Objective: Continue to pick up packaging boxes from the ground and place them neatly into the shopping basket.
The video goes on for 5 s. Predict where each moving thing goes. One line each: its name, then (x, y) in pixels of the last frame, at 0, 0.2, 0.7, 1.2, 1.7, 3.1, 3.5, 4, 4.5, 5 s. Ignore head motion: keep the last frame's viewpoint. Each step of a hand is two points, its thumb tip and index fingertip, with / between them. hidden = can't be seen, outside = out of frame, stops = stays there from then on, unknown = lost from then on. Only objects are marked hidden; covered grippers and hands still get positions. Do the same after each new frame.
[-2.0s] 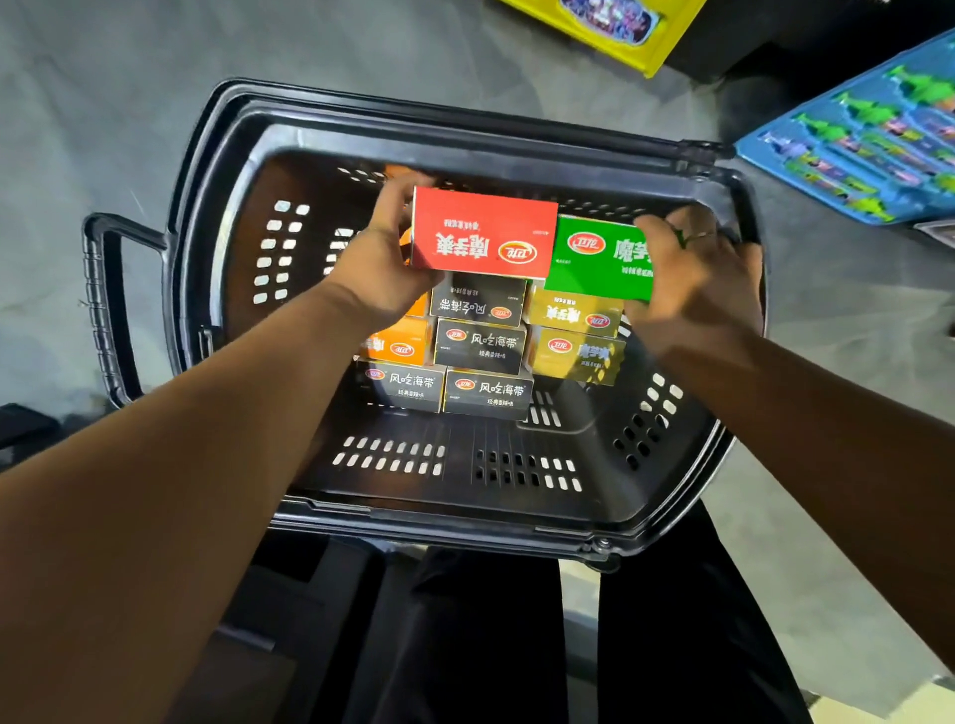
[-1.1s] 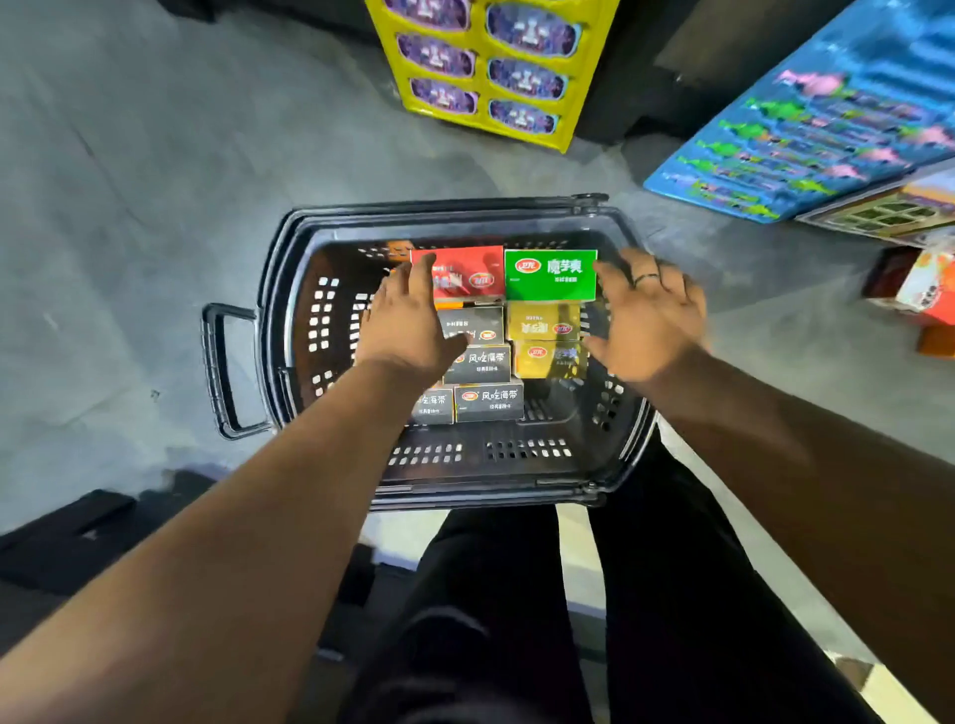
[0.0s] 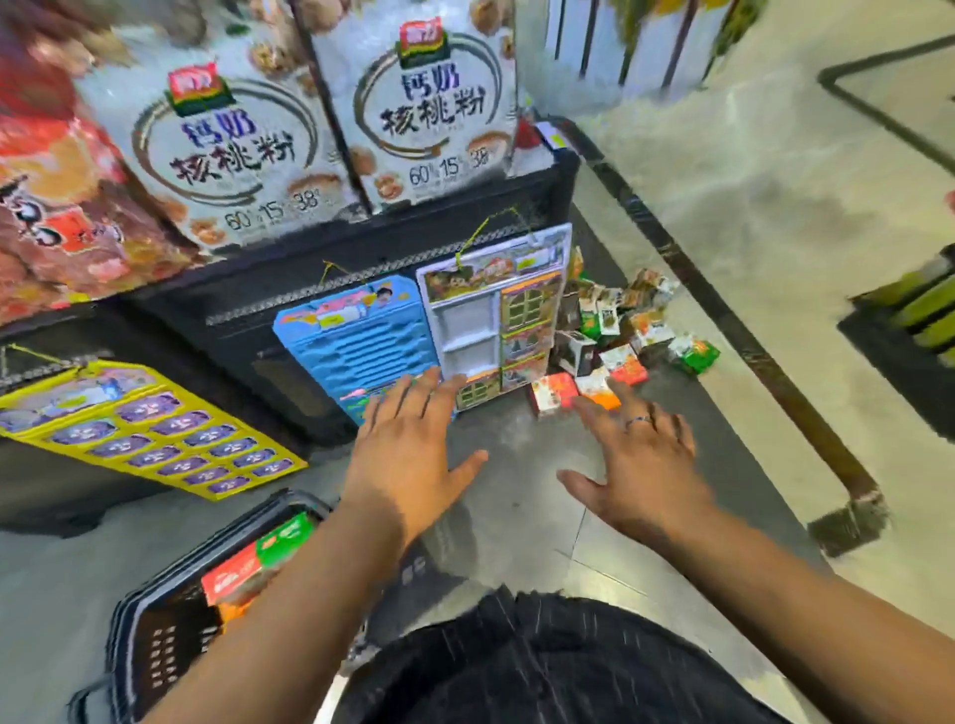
gold and white snack box: (651, 331) (651, 331) (651, 331) (651, 331) (651, 331) (673, 340) (651, 354) (571, 380) (562, 383) (616, 308)
black and white seaweed snack box: (575, 352) (575, 352) (575, 352) (575, 352) (575, 352) (575, 352) (575, 352) (575, 352) (592, 346) (675, 270)
left hand: (486, 445)/(457, 366) (597, 411)/(565, 330) (738, 320)/(725, 254) (739, 226)/(727, 181) (702, 239)/(683, 214) (669, 318)/(651, 305) (656, 325)/(638, 328) (571, 354)/(552, 366) (560, 359)/(544, 374) (616, 275)/(608, 292)
right hand: (557, 467)/(574, 385) (667, 434)/(699, 353) (801, 339)/(847, 283) (790, 244)/(813, 220) (721, 256)/(734, 249) (678, 313)/(678, 304) (653, 305)/(654, 309) (585, 344)/(597, 333) (599, 346)/(606, 340) (709, 266)/(683, 275)

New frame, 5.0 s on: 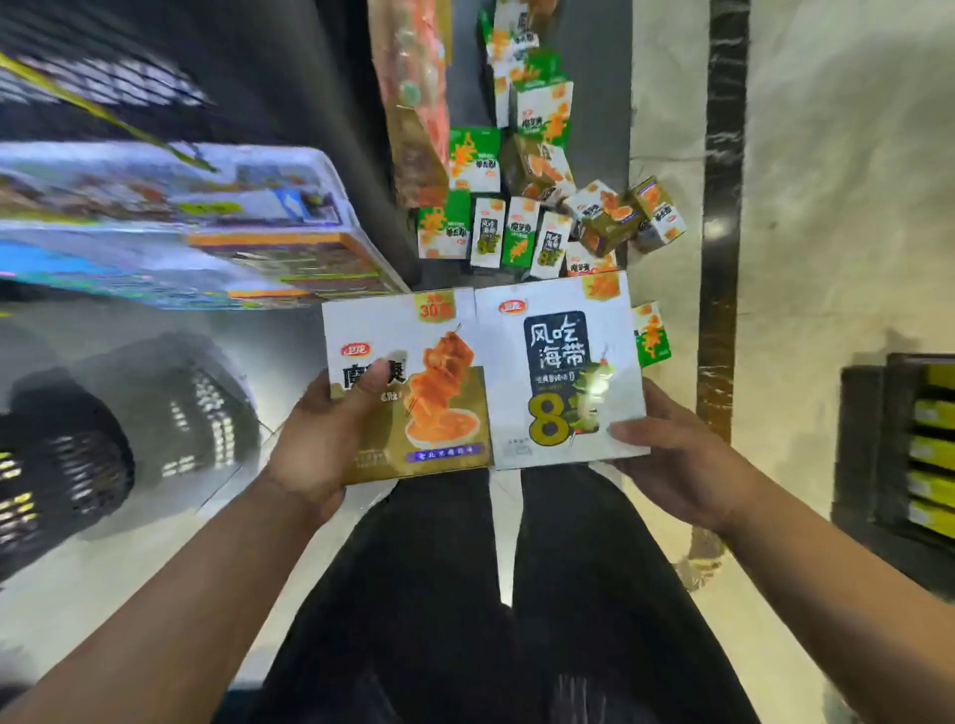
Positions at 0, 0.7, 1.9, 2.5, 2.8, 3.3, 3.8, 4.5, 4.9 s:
gold and white snack box: (407, 385) hidden hidden outside outside outside outside outside outside
black and white seaweed snack box: (560, 369) hidden hidden hidden outside outside outside outside outside

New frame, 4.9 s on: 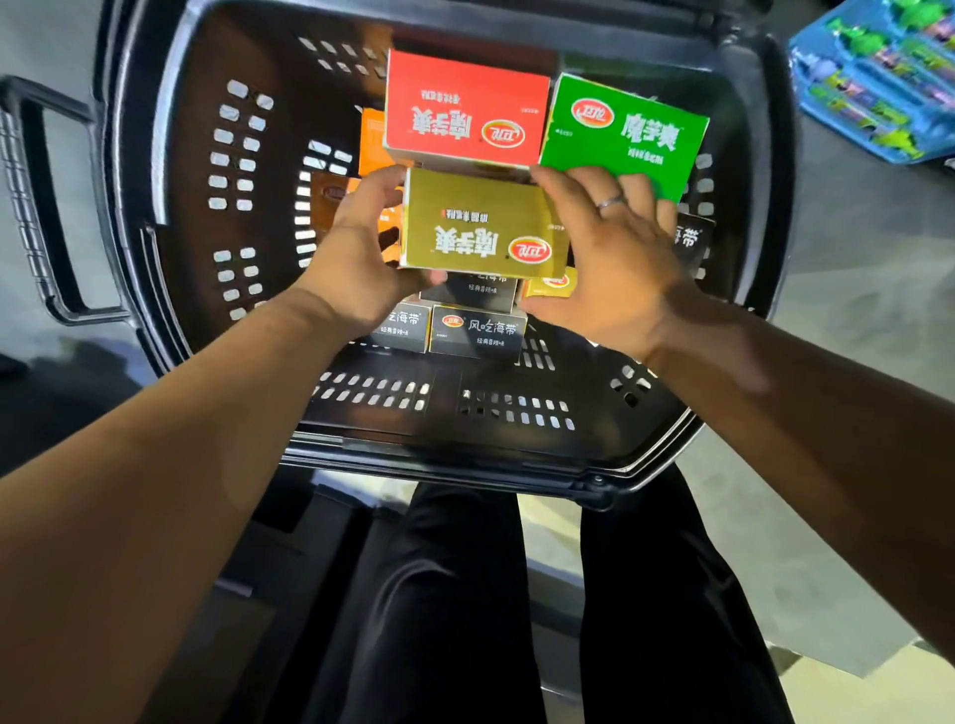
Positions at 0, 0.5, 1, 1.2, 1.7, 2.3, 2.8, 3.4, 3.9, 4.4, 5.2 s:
black and white seaweed snack box: (686, 239) (686, 239) (621, 233) (621, 232) (637, 234) stops
left hand: (444, 275)/(424, 178) (468, 259)/(421, 172) (470, 251)/(412, 172) (469, 281)/(412, 170) unknown
right hand: (529, 288)/(542, 168) (532, 269)/(542, 168) (644, 270)/(628, 173) (640, 277)/(635, 172) unknown

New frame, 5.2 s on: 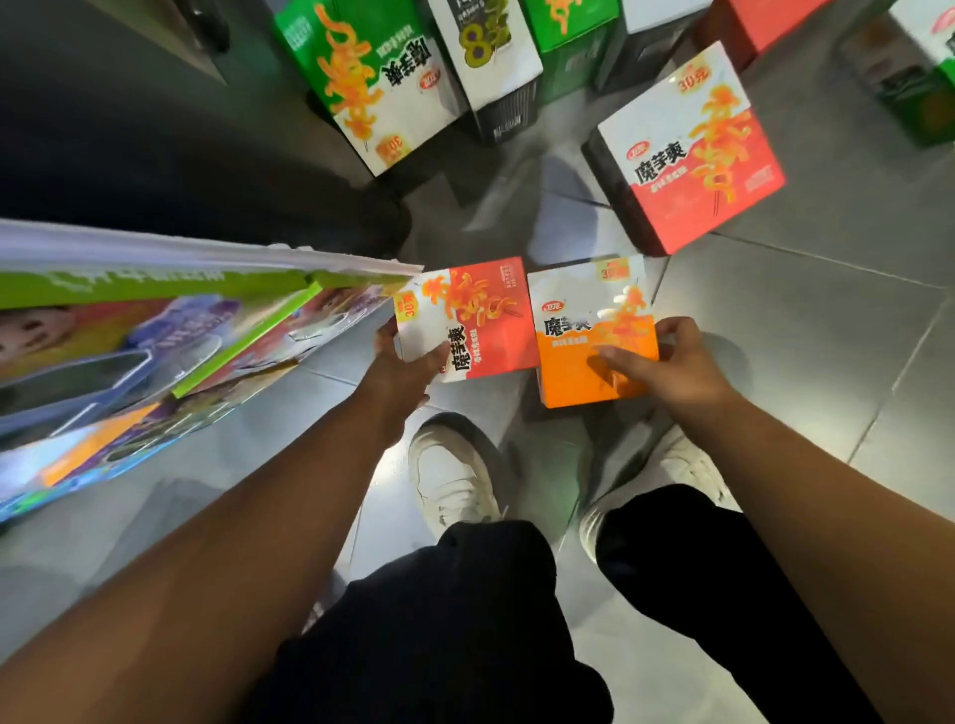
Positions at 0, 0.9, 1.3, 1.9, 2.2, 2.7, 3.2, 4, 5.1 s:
red and white snack box: (466, 318) hidden hidden hidden hidden hidden hidden outside outside
orange and white snack box: (594, 330) hidden hidden hidden hidden hidden hidden outside outside

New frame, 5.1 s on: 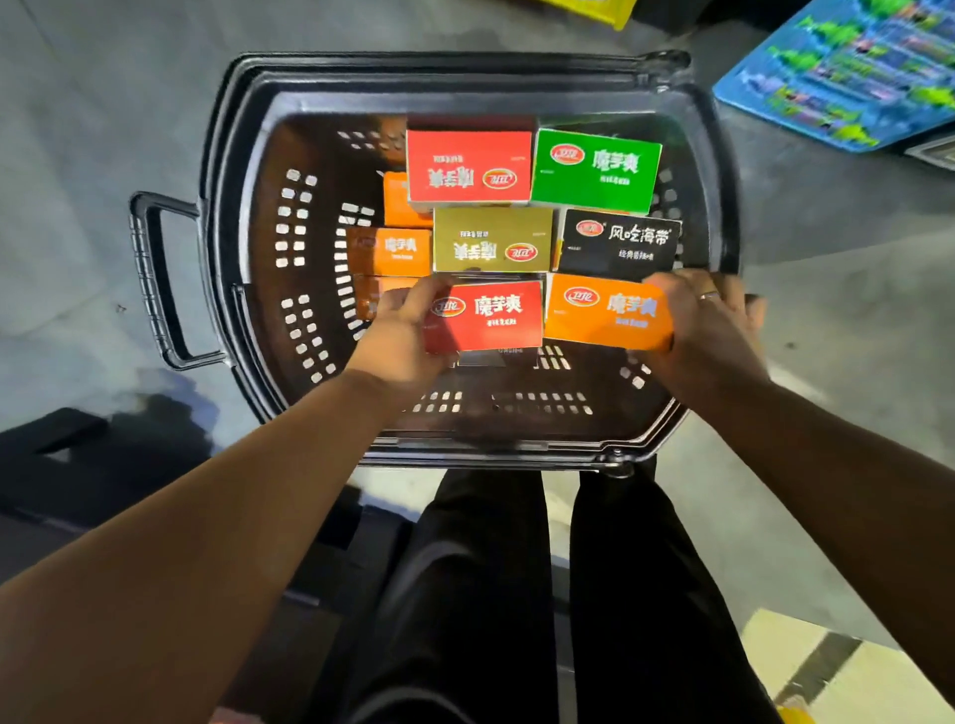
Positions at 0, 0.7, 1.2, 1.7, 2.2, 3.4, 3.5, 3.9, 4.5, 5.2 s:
red and white snack box: (483, 315) (509, 306) (493, 314) stops
left hand: (449, 354)/(449, 279) (488, 335)/(477, 259) (500, 363)/(486, 246) unknown
right hand: (634, 343)/(650, 283) (645, 340)/(658, 281) (666, 371)/(709, 274) unknown

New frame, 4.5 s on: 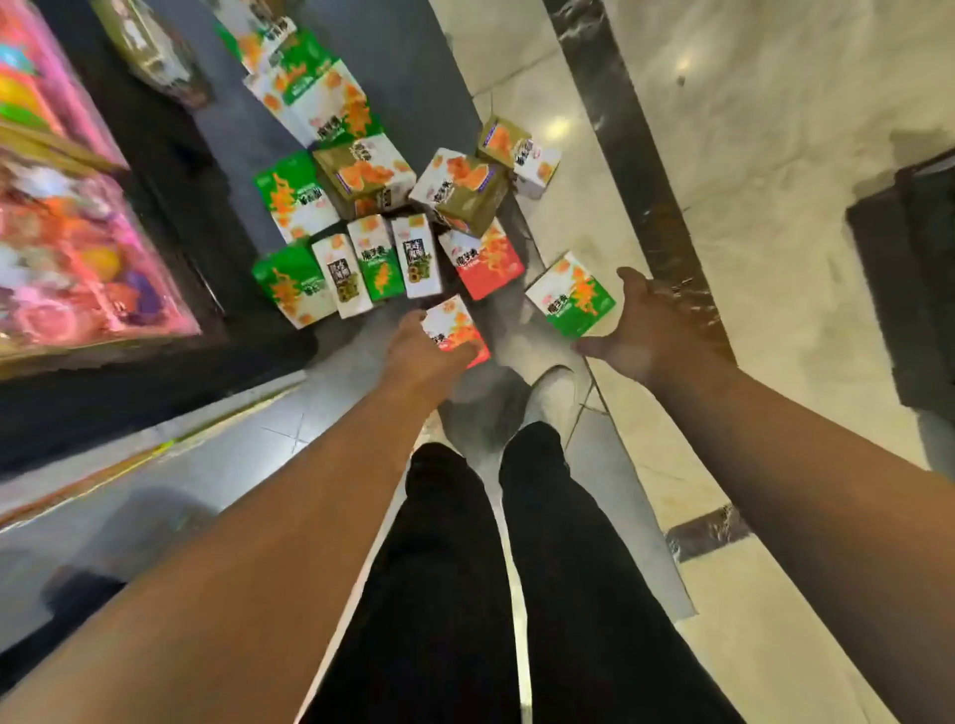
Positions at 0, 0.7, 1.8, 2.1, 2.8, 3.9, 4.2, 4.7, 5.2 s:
red and white snack box: (455, 331) (451, 335) (278, 456) outside hidden outside outside outside outside
green and white snack box: (570, 296) (552, 301) (503, 491) outside hidden outside outside outside outside
left hand: (470, 343)/(426, 315) (458, 333)/(431, 331) (188, 463)/(168, 438) unknown
right hand: (565, 338)/(618, 269) (532, 313)/(578, 287) (477, 494)/(540, 397) unknown

